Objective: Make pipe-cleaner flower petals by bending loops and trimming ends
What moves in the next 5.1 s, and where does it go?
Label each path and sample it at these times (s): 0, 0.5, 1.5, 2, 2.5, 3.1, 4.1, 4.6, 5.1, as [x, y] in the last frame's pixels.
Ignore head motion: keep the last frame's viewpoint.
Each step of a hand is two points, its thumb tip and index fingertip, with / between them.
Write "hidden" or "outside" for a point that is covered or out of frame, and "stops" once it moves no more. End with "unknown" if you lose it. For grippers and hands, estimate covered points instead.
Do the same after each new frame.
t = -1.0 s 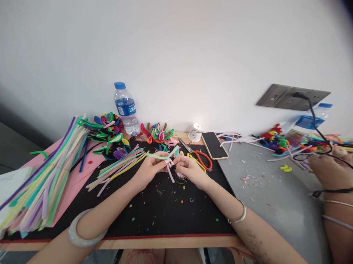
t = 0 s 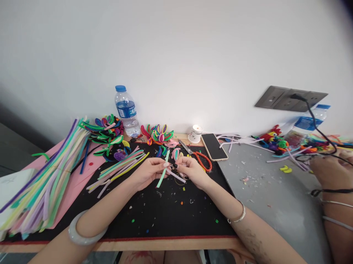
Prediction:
mint green and lilac pipe cleaners: [167, 167] [166, 167] [167, 167] [166, 166] [165, 161] [170, 164] [173, 164] stops
left hand: [169, 164]/[168, 168] [166, 160]/[169, 164] [171, 164]/[169, 171] [169, 161]/[168, 168] [164, 157]/[165, 159] [167, 160]/[167, 163] [169, 165]/[168, 166] [168, 161]/[166, 162] [171, 165]/[170, 167]
right hand: [175, 166]/[178, 168] [176, 164]/[180, 168] [175, 164]/[178, 168] [180, 160]/[183, 169] [165, 184]/[170, 182] [183, 160]/[185, 167] [182, 160]/[178, 161] [181, 158]/[179, 161] [179, 159]/[180, 161]

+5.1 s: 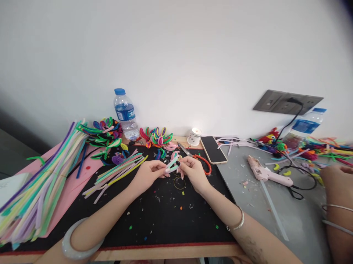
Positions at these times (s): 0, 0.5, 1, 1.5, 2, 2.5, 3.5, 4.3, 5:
left hand: [170, 169]/[169, 171] [169, 173]/[170, 175] [168, 171]/[172, 165] [167, 168]/[170, 163] [167, 167]/[169, 164] [168, 168]/[170, 163] [169, 169]/[169, 169] stops

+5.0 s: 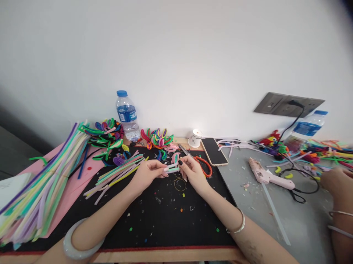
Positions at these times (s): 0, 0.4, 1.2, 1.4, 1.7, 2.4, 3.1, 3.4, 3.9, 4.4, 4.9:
mint green and lilac pipe cleaners: [173, 169] [172, 171] [172, 176] [172, 174] [171, 173] [173, 178] [165, 163] [163, 160] [154, 153] [159, 159] [160, 162]
red and yellow handled scissors: [195, 159] [195, 159] [195, 159] [195, 159] [195, 159] [195, 159] [192, 159] [193, 158] [182, 166] [180, 170] [181, 171]
left hand: [168, 169]/[168, 169] [170, 172]/[170, 173] [171, 177]/[167, 189] [171, 175]/[167, 187] [168, 174]/[166, 185] [173, 177]/[169, 191] [164, 164]/[167, 172] [163, 162]/[166, 168] [155, 156]/[159, 160] [159, 159]/[161, 169] [162, 160]/[163, 168]
right hand: [180, 162]/[181, 165] [176, 167]/[177, 168] [174, 173]/[174, 174] [177, 168]/[179, 171] [176, 169]/[181, 180] [176, 172]/[180, 182] [195, 166]/[197, 161] [197, 166]/[200, 163] [181, 172]/[187, 167] [177, 178]/[186, 174] [178, 178]/[188, 175]

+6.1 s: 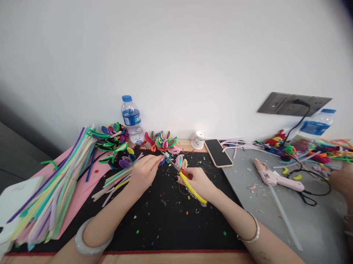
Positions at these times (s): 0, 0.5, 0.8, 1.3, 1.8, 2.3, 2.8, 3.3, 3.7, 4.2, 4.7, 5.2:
mint green and lilac pipe cleaners: [165, 156] [163, 161] [163, 167] [161, 162] [161, 164] [166, 157] [165, 158] [164, 165] [164, 166] [164, 165] [164, 168] [176, 169]
red and yellow handled scissors: [182, 174] [184, 173] [186, 174] [185, 170] [184, 171] [183, 170] [182, 172] [186, 173] [186, 173] [188, 172] [197, 156] [199, 158]
left hand: [159, 161]/[164, 159] [164, 160]/[163, 163] [165, 165]/[163, 169] [162, 163]/[166, 157] [162, 164]/[166, 162] [163, 160]/[166, 156] [164, 158]/[165, 164] [165, 162]/[163, 167] [166, 164]/[165, 167] [166, 163]/[164, 168] [168, 163]/[169, 163] [172, 166]/[172, 166]
right hand: [178, 179]/[190, 182] [181, 180]/[192, 179] [185, 182]/[194, 178] [182, 174]/[194, 179] [181, 176]/[194, 179] [180, 175]/[193, 181] [180, 177]/[191, 181] [183, 179]/[193, 177] [185, 177]/[193, 178] [189, 175]/[195, 179] [198, 162]/[203, 164] [183, 172]/[183, 175]

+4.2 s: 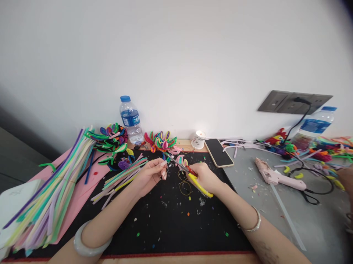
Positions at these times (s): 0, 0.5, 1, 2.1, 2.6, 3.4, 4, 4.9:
mint green and lilac pipe cleaners: [164, 166] [164, 169] [177, 170] [179, 178] [178, 179] [180, 179] [184, 175] [185, 164]
red and yellow handled scissors: [188, 172] [198, 156] [200, 159] stops
left hand: [166, 164]/[164, 169] [168, 163]/[169, 164] [172, 167]/[172, 167] [179, 176]/[180, 181] [177, 175]/[177, 182] [182, 179]/[178, 188] [185, 181]/[181, 189] [160, 164]/[157, 172]
right hand: [190, 175]/[195, 180] [199, 162]/[204, 164] [183, 173]/[184, 176] [182, 169]/[187, 177] [181, 172]/[185, 178] [181, 172]/[185, 184] [180, 172]/[187, 183] [188, 163]/[189, 168]

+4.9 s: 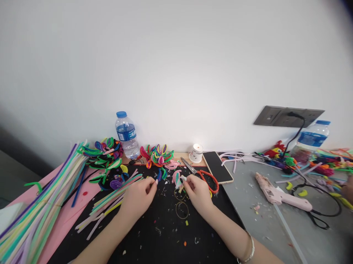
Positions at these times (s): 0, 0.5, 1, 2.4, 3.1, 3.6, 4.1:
mint green and lilac pipe cleaners: [182, 182] [171, 185] stops
yellow and lilac pipe cleaners: hidden [145, 183] [155, 204] [167, 226] [164, 230] [164, 228] [162, 225]
left hand: [155, 182]/[152, 192] [140, 185]/[140, 189] [161, 181]/[160, 183] [177, 207]/[172, 208] [179, 209]/[173, 223] [178, 208]/[172, 221] [178, 210]/[171, 220]
right hand: [184, 181]/[186, 186] [187, 183]/[183, 184] [186, 186]/[182, 189] [174, 199]/[180, 206] [176, 198]/[181, 205] [177, 196]/[181, 205] [178, 193]/[181, 203]

